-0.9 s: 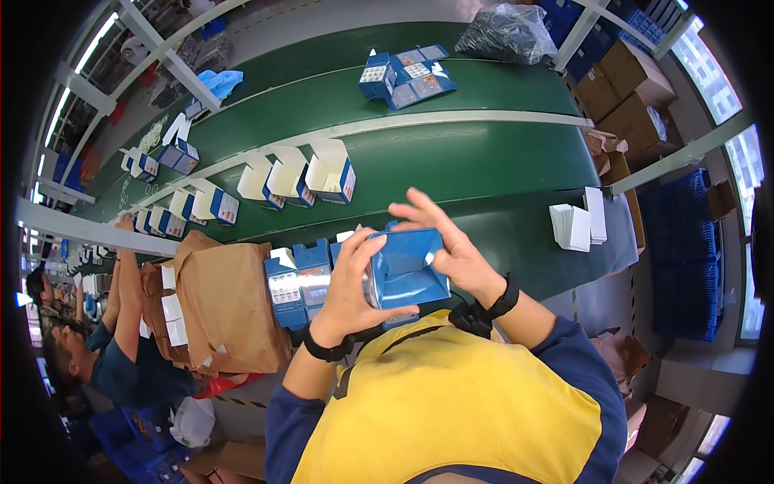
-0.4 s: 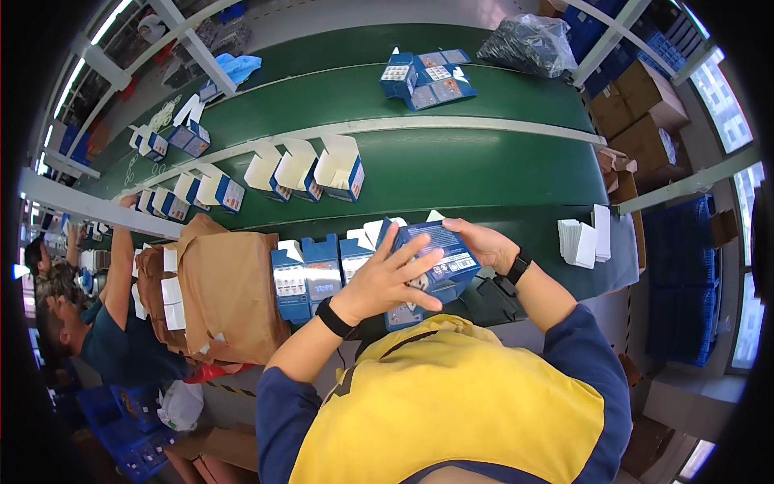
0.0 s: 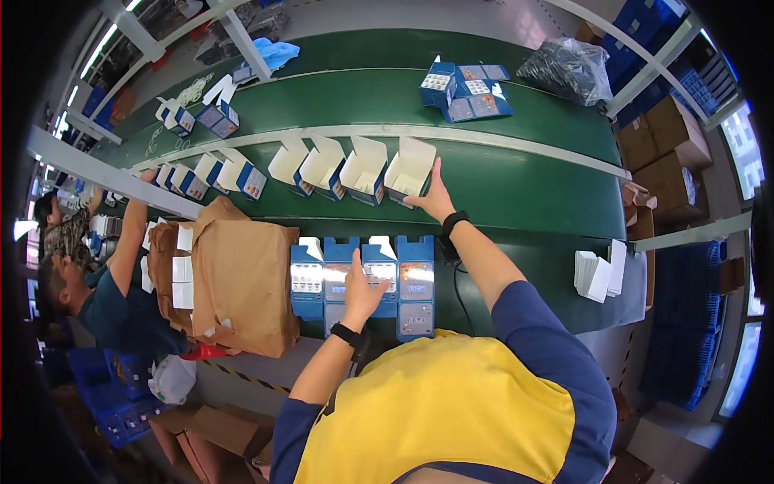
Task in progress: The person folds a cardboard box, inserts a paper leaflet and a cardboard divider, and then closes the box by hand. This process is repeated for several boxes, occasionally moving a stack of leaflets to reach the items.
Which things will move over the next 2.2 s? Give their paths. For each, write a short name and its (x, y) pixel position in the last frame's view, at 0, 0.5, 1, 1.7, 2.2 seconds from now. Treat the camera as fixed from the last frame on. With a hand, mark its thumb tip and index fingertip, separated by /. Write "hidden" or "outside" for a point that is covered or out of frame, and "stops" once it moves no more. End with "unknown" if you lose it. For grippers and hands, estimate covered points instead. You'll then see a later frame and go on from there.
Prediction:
blue printed cardboard box: (385, 284) (391, 283) (466, 280) (486, 279) (506, 279)
left hand: (384, 281)/(353, 250) (376, 261)/(357, 246) (472, 320)/(467, 240) (457, 295)/(446, 235) (480, 309)/(499, 294)
right hand: (409, 196)/(440, 159) (426, 292)/(432, 261) (455, 297)/(481, 214) (504, 314)/(509, 218) (533, 286)/(530, 208)

